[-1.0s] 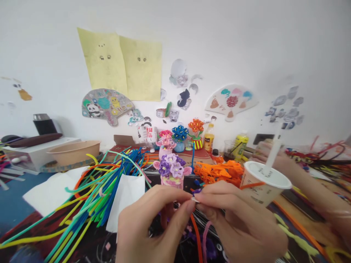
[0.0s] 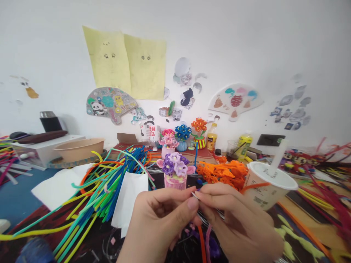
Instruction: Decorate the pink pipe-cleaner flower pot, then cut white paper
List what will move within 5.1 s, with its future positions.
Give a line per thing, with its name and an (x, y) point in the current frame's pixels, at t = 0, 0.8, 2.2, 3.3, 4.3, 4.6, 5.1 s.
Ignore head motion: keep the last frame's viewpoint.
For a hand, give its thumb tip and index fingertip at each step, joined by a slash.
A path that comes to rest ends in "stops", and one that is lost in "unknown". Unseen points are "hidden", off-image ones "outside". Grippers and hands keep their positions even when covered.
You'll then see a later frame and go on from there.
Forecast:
small googly eye with white backing: (194, 194) (196, 195) (190, 193) (197, 202) stops
left hand: (205, 198)/(202, 201) (196, 199)/(198, 206) (190, 194)/(192, 208) (206, 203)/(200, 221) (206, 204)/(202, 224) stops
right hand: (203, 196)/(198, 203) (205, 196)/(197, 196) (194, 198)/(183, 187) (202, 204)/(188, 195) stops

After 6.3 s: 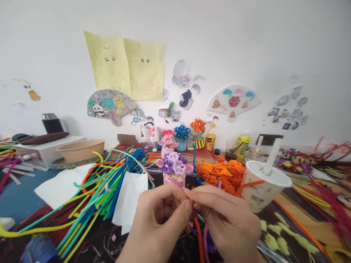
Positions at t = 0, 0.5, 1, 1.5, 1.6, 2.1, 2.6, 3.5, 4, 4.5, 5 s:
small googly eye with white backing: (191, 199) (190, 198) (191, 199) (192, 199) (191, 195) (193, 195) (199, 200) stops
left hand: (201, 200)/(196, 219) (199, 201)/(196, 217) (200, 202)/(197, 218) (201, 198)/(195, 215) (199, 195)/(193, 213) (202, 197)/(195, 209) (200, 201)/(198, 212) (211, 216)/(199, 212) (208, 206)/(198, 210) (210, 208)/(199, 211) (208, 203)/(200, 209)
right hand: (195, 199)/(181, 194) (192, 198)/(182, 194) (192, 199)/(182, 194) (192, 200)/(183, 193) (190, 201)/(184, 191) (190, 200)/(185, 195) (199, 206)/(194, 199) (198, 214)/(197, 202) (197, 212)/(201, 201) stops

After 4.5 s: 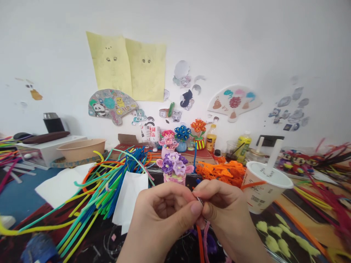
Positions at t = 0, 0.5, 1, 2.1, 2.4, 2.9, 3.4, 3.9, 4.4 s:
small googly eye with white backing: (200, 201) (200, 201) (199, 200) (197, 201) (200, 201) (200, 200) (198, 197) (195, 196) (194, 196)
left hand: (211, 208)/(200, 211) (208, 203)/(200, 209) (209, 205)/(199, 211) (207, 204)/(195, 208) (208, 201)/(196, 207) (207, 202)/(197, 209) (201, 203)/(199, 206) (198, 201)/(197, 206) (197, 202)/(196, 205)
right hand: (197, 210)/(199, 200) (198, 210)/(201, 200) (200, 210)/(201, 200) (196, 208)/(198, 201) (198, 207)/(199, 200) (198, 206)/(199, 199) (195, 200)/(198, 194) (192, 197)/(195, 194) (192, 197)/(194, 194)

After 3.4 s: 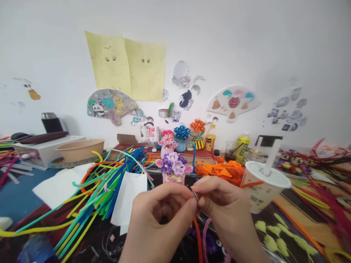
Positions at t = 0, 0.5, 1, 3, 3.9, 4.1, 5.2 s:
small googly eye with white backing: (196, 197) (193, 195) (193, 196) (202, 203) (206, 206) stops
left hand: (200, 203)/(197, 206) (196, 201)/(196, 205) (195, 202)/(195, 205) (187, 223)/(206, 209) (193, 224)/(205, 208) (190, 226)/(209, 212) (192, 224)/(204, 208)
right hand: (194, 200)/(197, 194) (191, 197)/(193, 194) (191, 197)/(193, 194) (207, 211)/(199, 203) (212, 211)/(202, 207) stops

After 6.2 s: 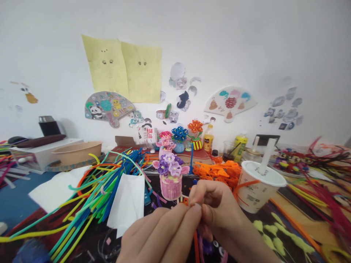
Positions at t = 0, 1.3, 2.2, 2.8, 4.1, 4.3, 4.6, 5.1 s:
right hand: (203, 211)/(195, 206) (196, 211)/(192, 211) (200, 211)/(193, 209) (198, 209)/(194, 207) (197, 206)/(193, 207) (196, 207)/(193, 208) (196, 208)/(192, 209) (198, 206)/(192, 207)

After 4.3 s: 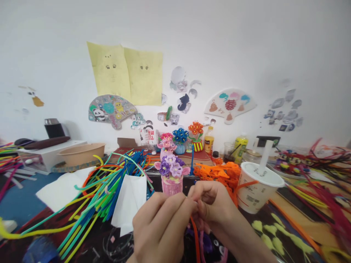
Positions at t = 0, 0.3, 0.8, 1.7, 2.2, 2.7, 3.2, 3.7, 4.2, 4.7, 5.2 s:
small googly eye with white backing: (195, 203) (195, 204) (196, 203) (193, 204) (196, 204) (193, 203) (191, 196) hidden hidden hidden hidden
left hand: (187, 203)/(195, 205) (186, 203)/(194, 206) (179, 211)/(190, 204) (183, 204)/(190, 207) (180, 211)/(190, 205) (184, 204)/(189, 205) (178, 200)/(183, 196) (180, 202)/(184, 191) (178, 198)/(183, 188) (180, 198)/(184, 189) (182, 197)/(185, 190)
right hand: (196, 205)/(193, 206) (196, 205)/(192, 206) (198, 203)/(193, 205) (194, 206)/(191, 205) (197, 204)/(193, 205) (193, 207)/(191, 207) (191, 197)/(189, 199) (183, 197)/(186, 194) (182, 194)/(185, 194) (181, 190)/(186, 195) (182, 192)/(184, 191)

